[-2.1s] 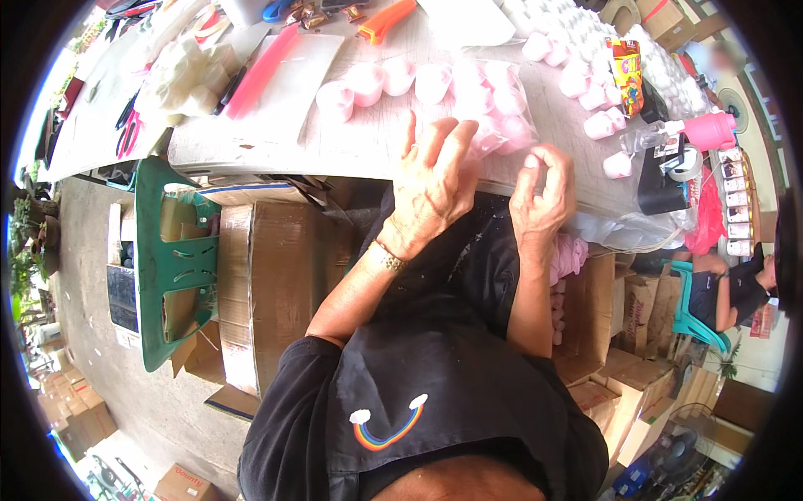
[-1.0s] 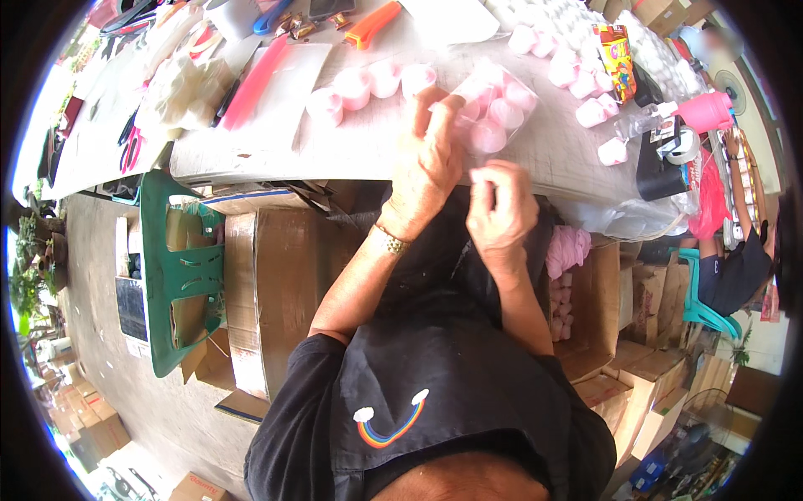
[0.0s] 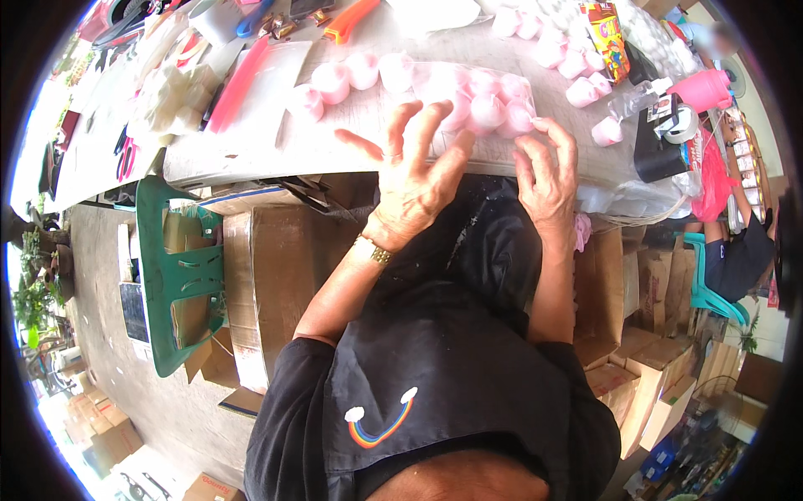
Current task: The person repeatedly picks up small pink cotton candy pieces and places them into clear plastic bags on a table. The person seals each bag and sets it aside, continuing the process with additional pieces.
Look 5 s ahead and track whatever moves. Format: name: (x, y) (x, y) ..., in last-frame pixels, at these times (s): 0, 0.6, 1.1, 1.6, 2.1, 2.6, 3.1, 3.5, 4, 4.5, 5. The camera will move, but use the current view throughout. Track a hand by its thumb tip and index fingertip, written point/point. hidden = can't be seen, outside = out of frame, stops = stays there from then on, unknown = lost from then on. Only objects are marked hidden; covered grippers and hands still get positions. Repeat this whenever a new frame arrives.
clear plastic bag of pink pieces: (477, 106) (478, 106) (482, 112) (480, 115) (470, 112) (475, 120) (473, 122) (475, 120) (462, 116) (451, 112) (451, 110)
left hand: (455, 150)/(469, 132) (480, 153)/(493, 145) (453, 141)/(419, 106) (426, 130)/(416, 106) (446, 161)/(423, 115) (425, 162)/(447, 146) (432, 165)/(452, 150) (435, 174)/(461, 160) (421, 159)/(439, 146) (415, 150)/(419, 131) (460, 159)/(483, 143)
right hand: (520, 153)/(523, 136) (532, 157)/(534, 150) (533, 162)/(538, 150) (502, 155)/(508, 143) (499, 155)/(506, 142) (526, 155)/(528, 148) (525, 157)/(533, 150) (505, 161)/(513, 147) (496, 151)/(503, 141) (497, 150)/(507, 138) (509, 152)/(513, 144)

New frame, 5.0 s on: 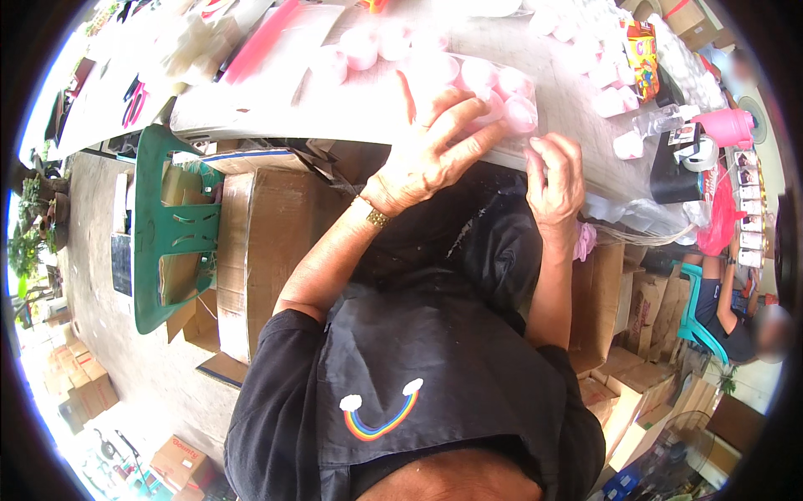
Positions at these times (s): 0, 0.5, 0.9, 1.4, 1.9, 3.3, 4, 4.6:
left hand: (478, 147)/(506, 133) (479, 145)/(505, 134) (492, 158)/(515, 149) (459, 147)/(492, 136) (462, 145)/(491, 138) (456, 139)/(468, 138) (456, 141)/(467, 136) (408, 126)/(411, 124)
right hand: (530, 148)/(536, 140) (532, 153)/(537, 152) (532, 154)/(536, 154) (529, 156)/(539, 152) (511, 148)/(521, 139) (494, 148)/(506, 143) (484, 136)/(491, 133) (491, 139)/(495, 137)

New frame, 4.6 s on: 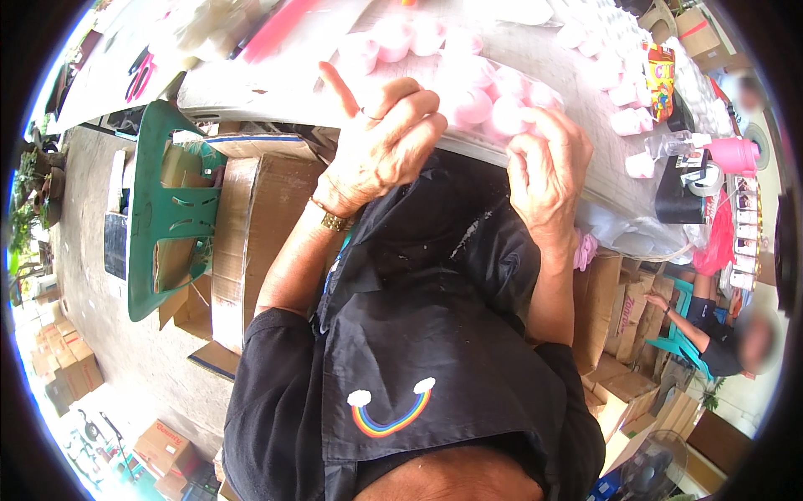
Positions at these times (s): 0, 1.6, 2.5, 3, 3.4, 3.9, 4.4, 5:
clear plastic bag of pink pieces: (497, 101) (511, 113) (504, 98) (503, 100) stops
left hand: (432, 125)/(438, 123) (479, 146)/(491, 132) (488, 150)/(494, 139) (489, 141)/(493, 128) (489, 139)/(492, 125) (485, 135)/(491, 123) (468, 125)/(472, 125) (469, 118)/(469, 114)
right hand: (514, 147)/(519, 146) (545, 183)/(560, 175) (509, 142)/(515, 134) (520, 154)/(524, 150) (521, 149)/(528, 152) (524, 144)/(531, 146) (528, 164)/(543, 151) (689, 196)/(692, 198)

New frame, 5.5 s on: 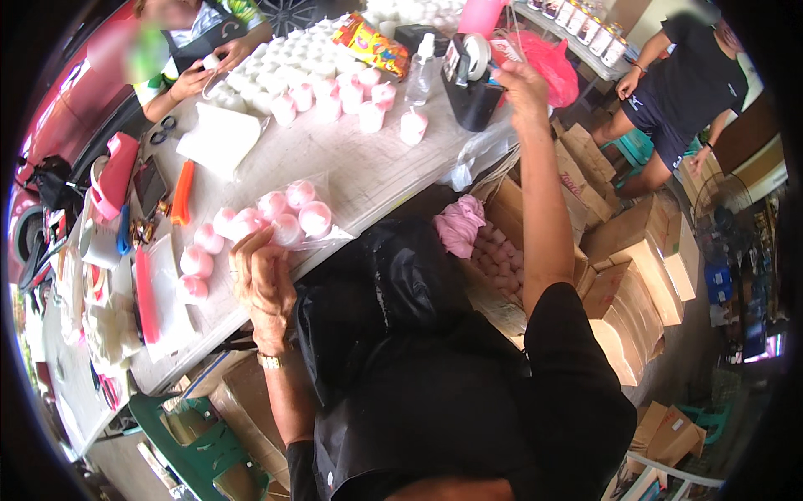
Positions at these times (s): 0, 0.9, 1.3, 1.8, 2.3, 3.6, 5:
clear plastic bag of pink pieces: (286, 215) (289, 213) (278, 214) (268, 204) (271, 198) (279, 209) (287, 204)
piece of clear tape: (497, 71) (491, 115) (303, 242) hidden hidden hidden hidden
left hand: (280, 251)/(275, 253) (288, 240)/(280, 235) (287, 237)/(280, 216) (293, 233)/(281, 209) (288, 225)/(277, 207) (305, 232)/(288, 209) (309, 232)/(302, 227)
right hand: (489, 72)/(499, 65) (499, 129)/(492, 104) (317, 233)/(287, 241) (308, 233)/(281, 233) (302, 217)/(284, 219) (313, 202)/(300, 203) (320, 205)/(298, 184)

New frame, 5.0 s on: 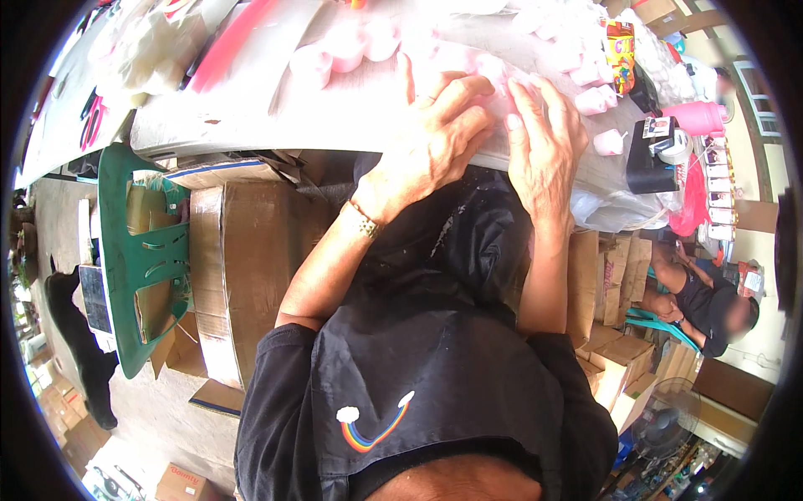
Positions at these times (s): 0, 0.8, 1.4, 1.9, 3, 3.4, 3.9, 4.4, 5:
clear plastic bag of pink pieces: (492, 90) (507, 100) (496, 92) (500, 90) (482, 85) (475, 86) (491, 94) (494, 91) (492, 103)
left hand: (487, 132)/(490, 122) (489, 137)/(501, 99) (482, 139)/(497, 116) (483, 149)/(494, 123) (491, 146)/(498, 128) (435, 141)/(413, 113) (457, 128)/(441, 120) (457, 121)/(443, 110) (443, 119)/(431, 113)
right hand: (512, 120)/(517, 87) (550, 147)/(554, 126) (510, 121)/(526, 113) (536, 129)/(540, 125) (539, 155)/(549, 135) (539, 133)/(545, 99) (540, 139)/(547, 111) (544, 146)/(553, 117) (531, 158)/(541, 129)

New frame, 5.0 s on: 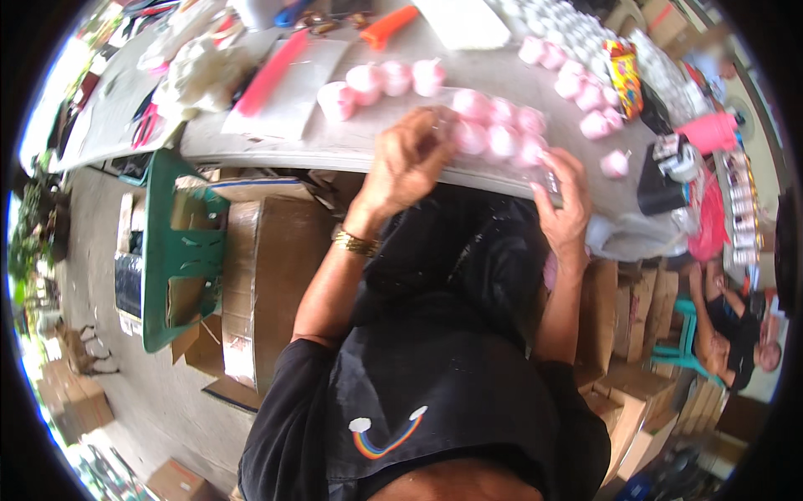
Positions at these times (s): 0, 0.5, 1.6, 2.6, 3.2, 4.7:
clear plastic bag of pink pieces: (497, 132) (497, 134) (495, 137) (504, 140) (504, 145) (504, 148)
left hand: (451, 148)/(441, 143) (455, 141)/(439, 110) (445, 156)/(432, 152) (457, 168)/(446, 166) (452, 168)/(440, 168) (464, 179)/(474, 171)
right hand: (539, 184)/(545, 154) (533, 191)/(545, 172) (542, 189)/(547, 187) (518, 183)/(524, 178) (547, 194)/(550, 192) (541, 192)/(546, 191)

